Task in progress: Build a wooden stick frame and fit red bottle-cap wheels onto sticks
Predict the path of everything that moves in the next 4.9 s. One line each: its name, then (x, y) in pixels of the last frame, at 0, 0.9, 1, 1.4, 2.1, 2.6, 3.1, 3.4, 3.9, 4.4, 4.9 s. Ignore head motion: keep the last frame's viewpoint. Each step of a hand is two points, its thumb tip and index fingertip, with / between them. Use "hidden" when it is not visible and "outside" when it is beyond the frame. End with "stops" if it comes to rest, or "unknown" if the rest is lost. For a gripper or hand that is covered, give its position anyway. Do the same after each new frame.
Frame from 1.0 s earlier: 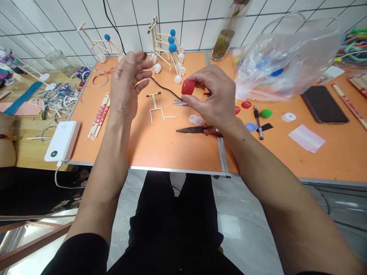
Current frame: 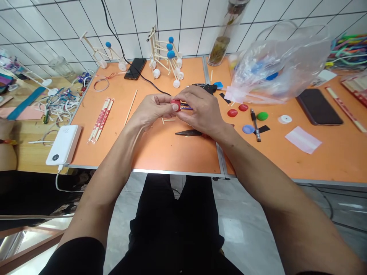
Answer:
pair of red bottle caps: (176, 105) (165, 91) (170, 95) (176, 103) (159, 90) (162, 90) (162, 91) (161, 89) (142, 82) stops
short wooden stick: (169, 120) (184, 88) (180, 90) (175, 99) (179, 108) (176, 118) stops
left hand: (182, 105)/(176, 104) (174, 96)/(167, 90) (180, 100)/(171, 94) (187, 108)/(178, 101) (165, 85)/(159, 90) (165, 83)/(161, 90) (166, 83)/(162, 90) (163, 80)/(160, 89) (140, 72)/(140, 83) (142, 70)/(142, 83) (142, 75)/(144, 82)
right hand: (174, 108)/(171, 100) (186, 93)/(183, 95) (184, 93)/(182, 94) (185, 100)/(177, 104) (188, 105)/(181, 109) (184, 115)/(179, 120) (182, 117)/(177, 121) (183, 116)/(178, 120) (194, 109)/(187, 110) (202, 92)/(197, 99) (202, 94)/(197, 100)

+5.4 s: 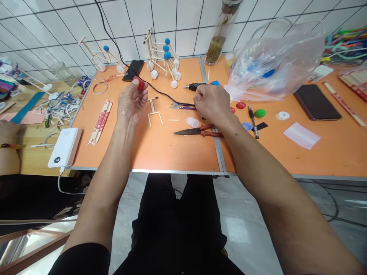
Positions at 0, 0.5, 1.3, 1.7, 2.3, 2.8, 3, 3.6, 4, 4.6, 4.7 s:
pair of red bottle caps: (139, 84) (139, 84) (151, 87) (152, 87) (151, 87) (159, 92) (160, 93) (169, 100) (172, 101) stops
purple-handled thread snips: (183, 107) (183, 107) (183, 107) (181, 107) (175, 101) (186, 89) (183, 89) (184, 93) (183, 97) stops
left hand: (135, 78)/(139, 84) (136, 80)/(139, 85) (149, 77)/(150, 87) (151, 78)/(151, 87) (149, 77)/(150, 87) (161, 82)/(158, 91) (164, 84)/(159, 92) (177, 101)/(170, 98) (180, 104)/(172, 102) (176, 88)/(173, 101) (176, 88)/(173, 100)
right hand: (200, 97)/(195, 101) (200, 97)/(195, 101) (190, 106)/(187, 109) (188, 106)/(186, 108) (182, 106)/(181, 107) (177, 91)/(187, 92) (176, 90)/(185, 88) (167, 104)/(169, 90) (169, 108)/(169, 98) (170, 106)/(171, 97) (171, 105)/(171, 97)

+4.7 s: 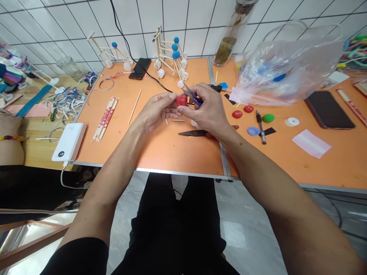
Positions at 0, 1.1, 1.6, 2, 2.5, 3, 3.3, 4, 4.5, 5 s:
pair of red bottle caps: (181, 100) (180, 103) (179, 102) (180, 102) (181, 102) (181, 102) (179, 103) (180, 103) (176, 106) (176, 107)
purple-handled thread snips: (193, 96) (191, 101) (190, 99) (191, 99) (191, 99) (191, 99) (190, 100) (190, 101) (189, 101) (186, 104)
left hand: (184, 88)/(180, 100) (187, 101)/(180, 104) (185, 94)/(178, 105) (187, 93)/(179, 105) (185, 90)/(181, 100) (184, 89)/(179, 99) (181, 85)/(180, 99) (183, 94)/(178, 99) (178, 94)/(179, 103) (183, 96)/(178, 103)
right hand: (177, 105)/(178, 96) (174, 110)/(180, 103) (172, 111)/(178, 100) (173, 110)/(180, 102) (173, 109)/(181, 102) (176, 109)/(181, 102) (176, 110)/(182, 104) (175, 109)/(180, 104) (176, 109)/(179, 104) (174, 111)/(176, 101)

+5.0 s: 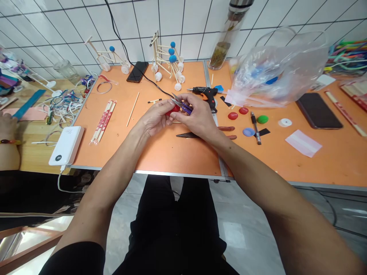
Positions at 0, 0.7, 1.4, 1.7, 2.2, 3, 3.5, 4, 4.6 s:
pair of red bottle caps: (174, 109) (165, 101) (167, 97) (167, 97) (167, 97) (169, 97) stops
purple-handled thread snips: (183, 106) (186, 100) (183, 100) (182, 100) (179, 100) stops
left hand: (180, 98)/(175, 106) (164, 92)/(168, 98) (169, 90)/(168, 95) (168, 90)/(169, 95) (169, 90)/(169, 95) (171, 88)/(170, 95) (170, 91)/(171, 96) (171, 92)/(171, 98) (174, 91)/(171, 98)
right hand: (171, 113)/(173, 103) (177, 96)/(174, 104) (176, 103)/(174, 100) (179, 102)/(174, 102) (179, 104)/(175, 96) (179, 105)/(175, 97) (181, 105)/(177, 97) (183, 106)/(179, 98) (187, 106)/(180, 98)

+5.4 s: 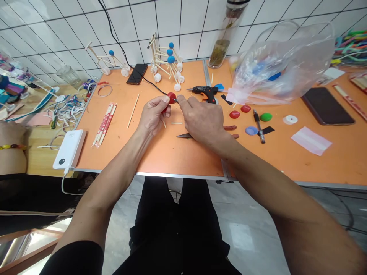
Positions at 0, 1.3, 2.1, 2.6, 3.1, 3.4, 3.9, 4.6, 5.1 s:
purple-handled thread snips: (176, 100) (177, 100) (180, 102) (179, 102) (179, 103) (179, 103) (178, 102) (181, 106) (180, 105)
left hand: (174, 92)/(171, 101) (168, 87)/(170, 93) (175, 89)/(172, 102) (176, 93)/(173, 104) (176, 93)/(173, 105) (177, 93)/(173, 106) stops
right hand: (191, 109)/(178, 98) (185, 105)/(177, 95) (183, 107)/(177, 105) (183, 108)/(177, 104) (182, 108)/(176, 108) (182, 108)/(175, 109) (183, 108)/(177, 105) (180, 109)/(177, 113) (180, 109)/(177, 112)

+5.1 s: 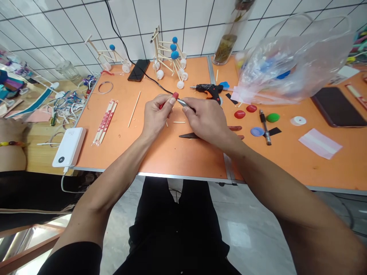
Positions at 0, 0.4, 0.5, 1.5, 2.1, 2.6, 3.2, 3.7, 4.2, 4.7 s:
right hand: (184, 107)/(180, 111) (188, 108)/(181, 104) (185, 108)/(179, 109) (190, 109)/(182, 101) (181, 108)/(178, 112) (179, 109)/(179, 111) (180, 108)/(177, 112) (179, 108)/(178, 112) (186, 111)/(178, 106) (184, 108)/(177, 105)

